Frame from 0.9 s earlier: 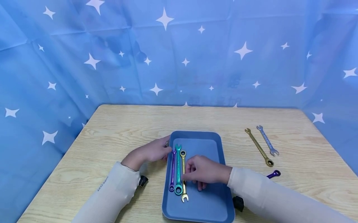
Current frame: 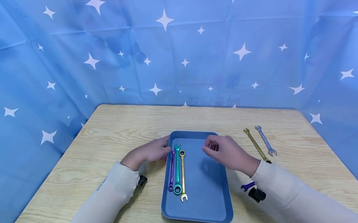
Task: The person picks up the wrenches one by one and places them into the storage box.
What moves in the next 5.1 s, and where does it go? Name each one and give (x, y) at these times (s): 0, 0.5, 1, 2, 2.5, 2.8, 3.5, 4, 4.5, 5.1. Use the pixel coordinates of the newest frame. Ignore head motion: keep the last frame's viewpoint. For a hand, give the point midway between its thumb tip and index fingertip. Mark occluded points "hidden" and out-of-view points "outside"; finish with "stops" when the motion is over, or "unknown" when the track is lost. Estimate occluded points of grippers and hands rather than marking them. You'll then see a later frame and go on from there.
right hand: (208, 152) (228, 142) (246, 139) (259, 146) (258, 146) (257, 146) (259, 146) (259, 147) (257, 146) (252, 141)

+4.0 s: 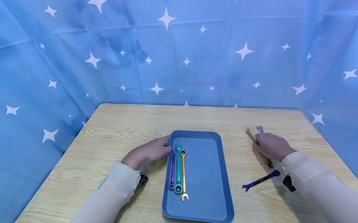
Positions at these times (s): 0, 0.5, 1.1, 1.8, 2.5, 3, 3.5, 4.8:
large gold wrench: (260, 148) (258, 147) (254, 147) (244, 147) (229, 150) (213, 154) (202, 163) (195, 172)
right hand: (261, 147) (259, 146) (253, 141) (242, 142) (227, 145) (214, 150) (204, 161) (196, 167)

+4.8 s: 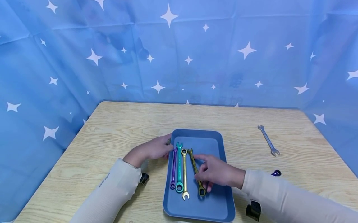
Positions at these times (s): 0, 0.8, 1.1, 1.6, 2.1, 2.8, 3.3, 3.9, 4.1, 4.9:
right hand: (197, 166) (195, 165) (194, 164) (194, 164) (195, 164) (215, 159) (232, 161) (256, 177) (264, 180) (266, 182)

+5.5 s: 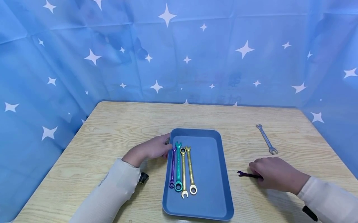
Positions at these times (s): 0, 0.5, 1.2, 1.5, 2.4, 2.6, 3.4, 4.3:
dark purple wrench: (258, 177) (255, 174) (251, 170) (248, 171) (235, 165) (230, 163) (214, 160) (204, 161)
right hand: (264, 178) (260, 177) (256, 172) (251, 172) (236, 163) (231, 161) (217, 160) (206, 162)

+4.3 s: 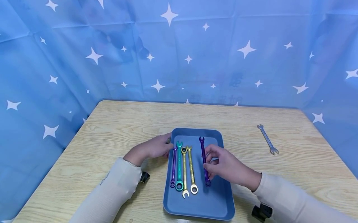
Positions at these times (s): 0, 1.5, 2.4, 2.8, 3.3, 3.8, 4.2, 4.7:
dark purple wrench: (205, 160) (198, 173) stops
right hand: (208, 162) (201, 173) (201, 176) (202, 176) (203, 177) (206, 166) (214, 156) (223, 147)

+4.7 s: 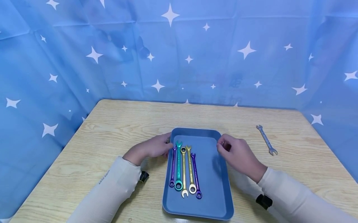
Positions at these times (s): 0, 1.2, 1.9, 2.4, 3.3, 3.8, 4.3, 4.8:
right hand: (222, 147) (248, 132) (264, 130) (267, 130) (266, 133) (267, 133) (269, 137) (269, 142)

